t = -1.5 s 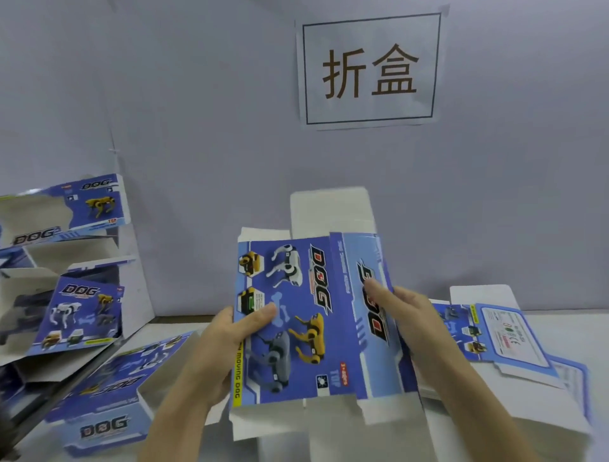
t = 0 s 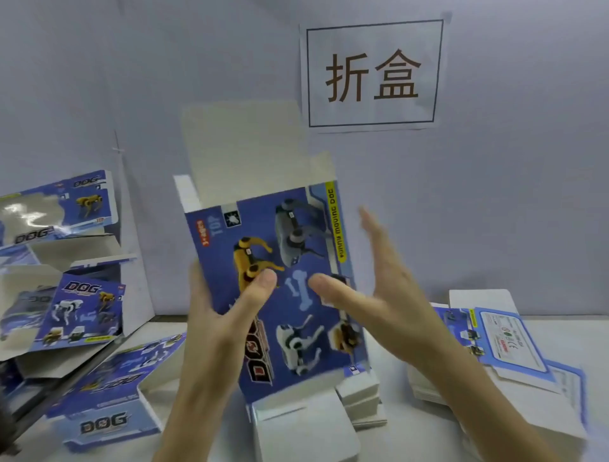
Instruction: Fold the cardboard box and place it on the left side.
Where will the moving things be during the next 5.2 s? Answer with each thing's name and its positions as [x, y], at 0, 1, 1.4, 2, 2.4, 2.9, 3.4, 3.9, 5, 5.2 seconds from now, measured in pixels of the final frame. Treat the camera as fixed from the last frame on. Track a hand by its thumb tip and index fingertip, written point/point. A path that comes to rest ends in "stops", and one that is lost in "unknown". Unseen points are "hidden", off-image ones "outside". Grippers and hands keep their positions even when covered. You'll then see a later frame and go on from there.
blue DOG toy box: [278, 286] [340, 361] [346, 372] [340, 338] [313, 257] [285, 291] [290, 296] [291, 291] [351, 337] [321, 311]
left hand: [273, 279]/[242, 237] [310, 330]/[274, 239] [303, 328]/[295, 278] [315, 299]/[288, 231] [349, 328]/[248, 203] [325, 363]/[319, 304] [333, 348]/[322, 300] [328, 337]/[326, 304] [292, 283]/[227, 203] [361, 306]/[267, 205]
right hand: [307, 278]/[343, 205] [379, 318]/[384, 233] [392, 335]/[376, 276] [402, 287]/[407, 246] [323, 313]/[368, 259] [390, 229]/[394, 195] [344, 278]/[322, 247] [361, 257]/[333, 242] [386, 220]/[380, 207] [360, 230]/[363, 219]

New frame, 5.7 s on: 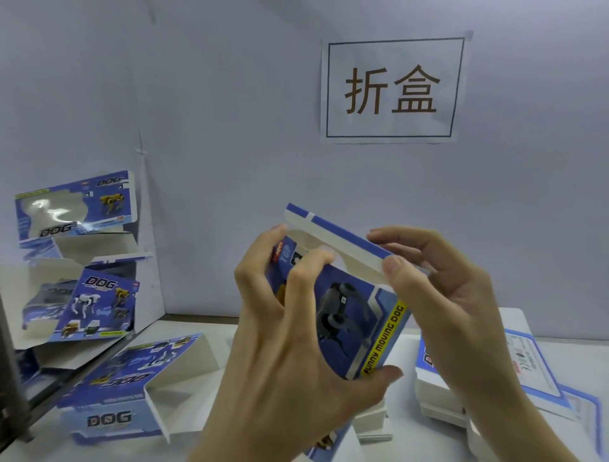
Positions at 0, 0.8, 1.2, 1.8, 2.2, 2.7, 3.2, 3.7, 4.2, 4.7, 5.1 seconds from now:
blue DOG toy box: [343, 319] [341, 315] [352, 323] [326, 363] [344, 364] [297, 346] [364, 301] [372, 334] [366, 313] [339, 282] [332, 298]
left hand: [399, 372]/[337, 252] [392, 354]/[333, 257] [388, 339]/[332, 241] [276, 282]/[265, 267] [276, 285]/[282, 286] [209, 288]/[209, 289] [329, 327]/[315, 276] [298, 299]/[314, 292] [349, 342]/[354, 324] [315, 334]/[316, 301] [308, 338]/[283, 265]
right hand: [393, 268]/[366, 245] [397, 273]/[356, 256] [393, 274]/[360, 246] [393, 276]/[357, 264] [407, 272]/[379, 278] [367, 364]/[338, 296] [405, 308]/[411, 295] [434, 300]/[412, 315] [427, 300]/[433, 299] [341, 365]/[342, 375] [400, 310]/[388, 318]

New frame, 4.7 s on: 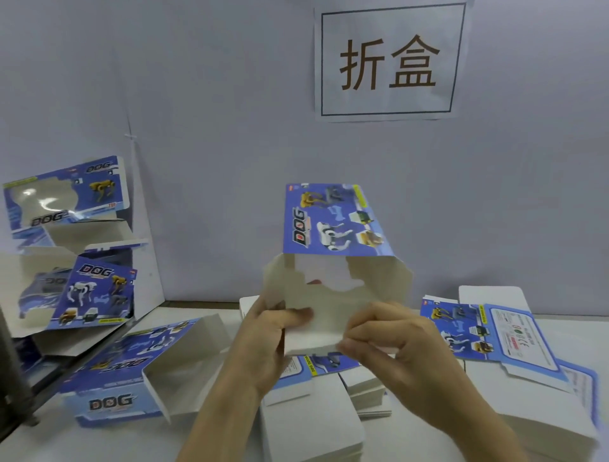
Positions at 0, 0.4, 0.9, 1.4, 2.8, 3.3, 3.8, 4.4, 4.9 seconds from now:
blue DOG toy box: [335, 262] [326, 277] [275, 313] [53, 120] hidden hidden hidden hidden hidden
blue DOG toy box: [309, 367] [309, 367] [309, 367] [309, 367] [282, 344] [303, 346] [311, 331] [323, 266] [319, 254]
left hand: [311, 314]/[312, 282] [303, 318]/[278, 247] [199, 338]/[196, 303] [97, 164]/[54, 143] [249, 314]/[248, 316] [277, 336]/[257, 326] [276, 323]/[272, 316] [333, 324]/[261, 257] [313, 325]/[269, 255]
right hand: [337, 344]/[339, 354] [396, 287]/[384, 295] [396, 247]/[395, 246] [288, 353]/[297, 386] [288, 374]/[299, 333] [349, 367]/[360, 350] [362, 339]/[366, 328] [361, 319]/[384, 252] [353, 314]/[362, 275]

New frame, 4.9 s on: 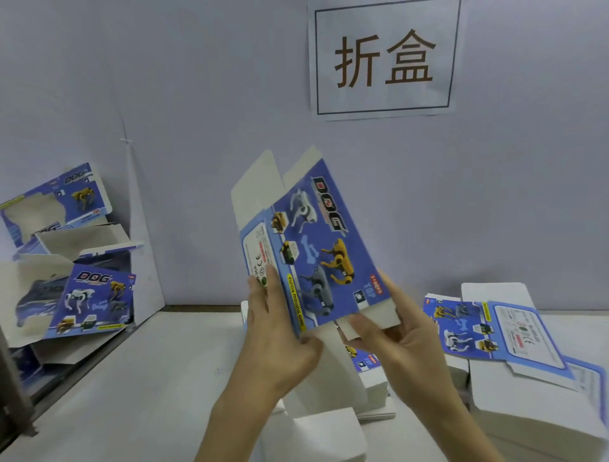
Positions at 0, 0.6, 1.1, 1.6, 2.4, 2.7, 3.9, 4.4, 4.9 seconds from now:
blue DOG toy box: [309, 257] [357, 225] [347, 249] [337, 278] [298, 277] [270, 262] [371, 358] [364, 367] [357, 364]
left hand: [312, 328]/[265, 258] [313, 307]/[300, 254] [326, 292]/[301, 280] [316, 314]/[311, 324] [269, 278]/[283, 287] [270, 286]/[290, 283] [327, 315]/[303, 241] [313, 328]/[327, 301] [306, 305]/[318, 263]
right hand: [352, 316]/[360, 275] [402, 295]/[429, 242] [400, 303]/[410, 251] [402, 292]/[395, 272] [389, 287]/[414, 247] [358, 308]/[394, 257] [416, 305]/[414, 239] [410, 317]/[391, 279] [406, 318]/[391, 281]

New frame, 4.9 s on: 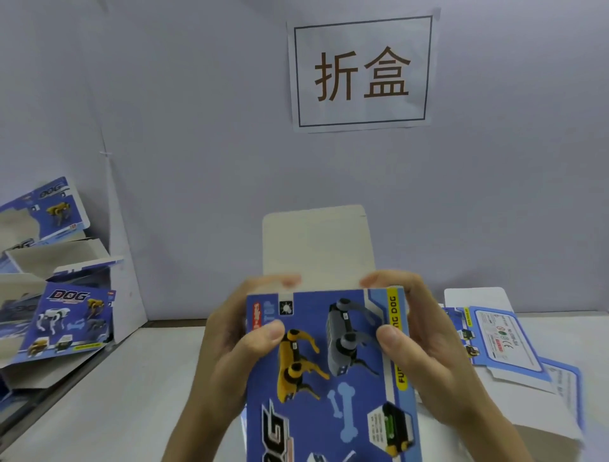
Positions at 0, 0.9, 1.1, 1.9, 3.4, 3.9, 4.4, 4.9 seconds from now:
blue DOG toy box: [331, 381] [275, 333] [287, 341] [288, 344] [312, 330] [321, 355] [342, 375] [268, 339]
left hand: [282, 322]/[295, 278] [344, 390]/[328, 299] [356, 405]/[345, 315] [361, 394]/[353, 321] [271, 304]/[238, 208] [284, 297]/[275, 243] [298, 307]/[294, 290] [198, 295]/[198, 289]
right hand: [381, 331]/[367, 295] [409, 285]/[428, 242] [405, 288]/[409, 262] [382, 304]/[350, 293] [393, 286]/[387, 259] [370, 283]/[356, 255] [380, 296]/[367, 284] [343, 360]/[322, 310]

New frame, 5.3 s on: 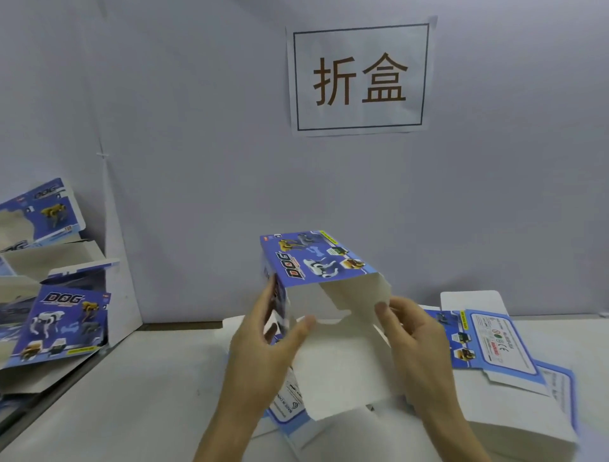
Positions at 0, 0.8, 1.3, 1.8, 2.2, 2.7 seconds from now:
blue DOG toy box: [324, 295] [329, 301] [317, 284] [321, 265] [285, 338] hidden
left hand: [321, 314]/[290, 271] [308, 334]/[321, 331] [306, 334]/[312, 313] [285, 313]/[315, 314] [216, 384]/[230, 346] unknown
right hand: [375, 303]/[367, 303] [386, 298]/[375, 291] [319, 360]/[316, 364] [316, 343]/[311, 349] [404, 294]/[396, 293] unknown

